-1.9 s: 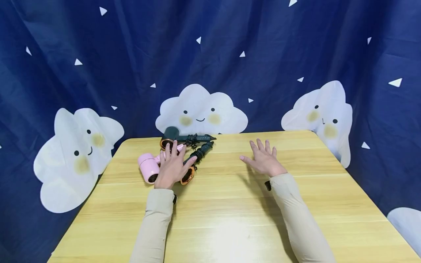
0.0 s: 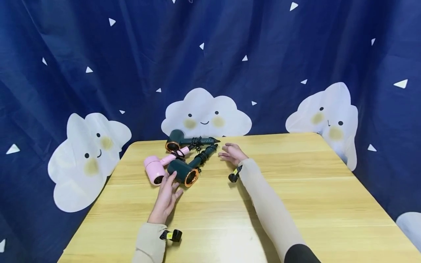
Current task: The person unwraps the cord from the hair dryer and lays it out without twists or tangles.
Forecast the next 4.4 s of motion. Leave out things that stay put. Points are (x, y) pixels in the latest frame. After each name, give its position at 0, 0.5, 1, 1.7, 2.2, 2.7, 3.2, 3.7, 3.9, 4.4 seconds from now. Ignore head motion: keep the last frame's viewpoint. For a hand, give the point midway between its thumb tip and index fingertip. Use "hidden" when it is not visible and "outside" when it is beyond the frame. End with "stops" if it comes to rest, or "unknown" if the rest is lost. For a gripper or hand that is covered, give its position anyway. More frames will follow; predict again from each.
dark green hair dryer with black cord: (193, 165) (192, 164) (191, 166) (194, 169) (200, 164) (207, 159) (211, 151) (213, 147) (213, 146) (210, 148)
left hand: (168, 173) (172, 173) (172, 173) (176, 173) (184, 166) (188, 159) (191, 151) (192, 143) (194, 142) (202, 148)
right hand: (223, 146) (218, 145) (217, 146) (221, 150) (230, 148) (239, 146) (245, 144) stops

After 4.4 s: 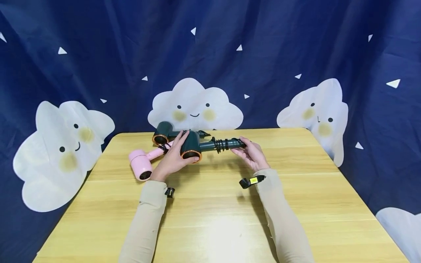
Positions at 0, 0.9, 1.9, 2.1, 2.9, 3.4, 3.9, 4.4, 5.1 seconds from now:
dark green hair dryer with black cord: (203, 147) (202, 150) (200, 153) (199, 153) (202, 157) (205, 159) (205, 162) (204, 162) (200, 158)
left hand: (193, 144) (194, 148) (193, 153) (191, 153) (195, 156) (198, 158) (199, 161) (198, 162) (194, 157)
right hand: (239, 138) (237, 140) (237, 144) (238, 141) (220, 147) (223, 146) (224, 144) (225, 142) (212, 143)

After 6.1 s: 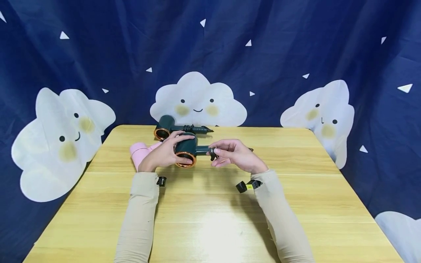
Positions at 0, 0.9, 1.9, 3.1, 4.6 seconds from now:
dark green hair dryer with black cord: (199, 150) (195, 147) (195, 148) (200, 152) (192, 147)
left hand: (193, 149) (186, 147) (187, 147) (192, 151) (183, 147)
right hand: (210, 151) (209, 166) (220, 157) (241, 138) (225, 149)

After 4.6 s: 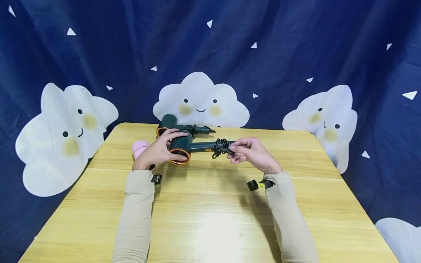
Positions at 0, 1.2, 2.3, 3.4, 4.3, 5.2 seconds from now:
right hand: (228, 150) (226, 167) (235, 161) (244, 141) (245, 137) (241, 148)

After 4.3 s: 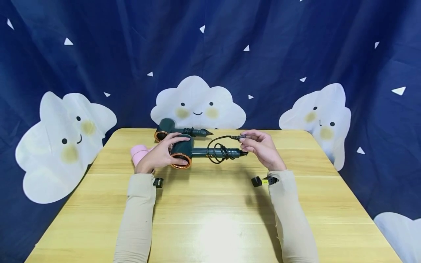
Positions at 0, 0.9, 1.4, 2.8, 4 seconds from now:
right hand: (240, 137) (236, 148) (238, 165) (242, 158) (249, 140)

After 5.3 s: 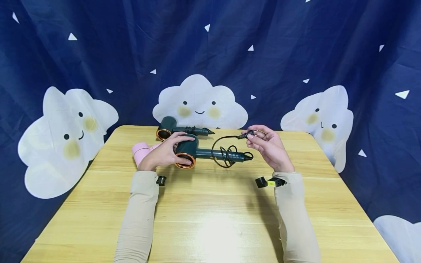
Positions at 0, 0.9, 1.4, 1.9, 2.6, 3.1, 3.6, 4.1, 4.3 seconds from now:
left hand: (192, 151) (188, 148) (185, 147) (184, 147) (184, 147) (186, 148) stops
right hand: (247, 133) (235, 148) (234, 159) (241, 167) (244, 157) (249, 151) (253, 138) (254, 130) (254, 129)

